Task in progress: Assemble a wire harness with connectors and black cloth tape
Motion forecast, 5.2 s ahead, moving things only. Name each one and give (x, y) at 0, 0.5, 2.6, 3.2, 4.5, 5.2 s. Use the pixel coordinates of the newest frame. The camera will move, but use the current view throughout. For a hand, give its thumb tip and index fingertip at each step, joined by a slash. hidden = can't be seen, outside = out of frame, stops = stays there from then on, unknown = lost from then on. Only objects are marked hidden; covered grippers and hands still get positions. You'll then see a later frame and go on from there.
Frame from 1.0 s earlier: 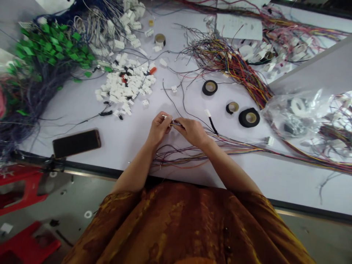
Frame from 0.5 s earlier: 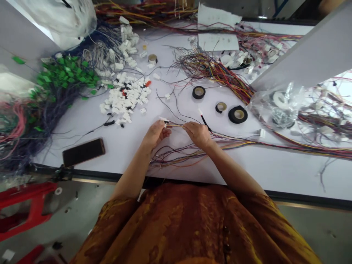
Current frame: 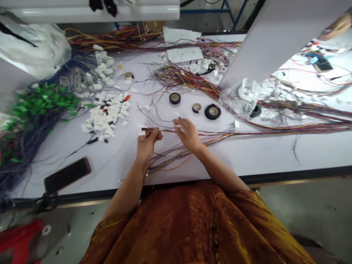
multicolored wire harness with white connectors: (199, 133) (199, 133) (209, 135) (215, 133) (206, 130) (207, 136)
large black cloth tape roll: (212, 111) (196, 112) (188, 123) (185, 123) (186, 131) (181, 128)
left hand: (160, 128)/(159, 130) (161, 127)/(160, 129) (169, 125)/(168, 128) (191, 136)/(187, 137) (186, 120)/(186, 124) (191, 143)/(194, 142)
right hand: (180, 123)/(177, 122) (199, 112)/(201, 106) (189, 119)/(189, 115) (187, 126)/(189, 117) (197, 146)/(193, 138) (187, 124)/(189, 121)

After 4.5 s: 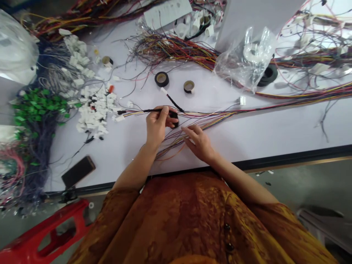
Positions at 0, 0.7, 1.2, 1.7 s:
multicolored wire harness with white connectors: (195, 114) (201, 120) (201, 118) (199, 121)
large black cloth tape roll: (172, 120) (171, 115) (168, 117) (194, 109)
left hand: (168, 106)/(172, 111) (182, 132)/(187, 129) (181, 133)/(185, 132) (178, 114)/(178, 113)
right hand: (187, 134)/(182, 125) (176, 110)/(179, 105) (174, 112)/(173, 107) (197, 109)/(198, 101)

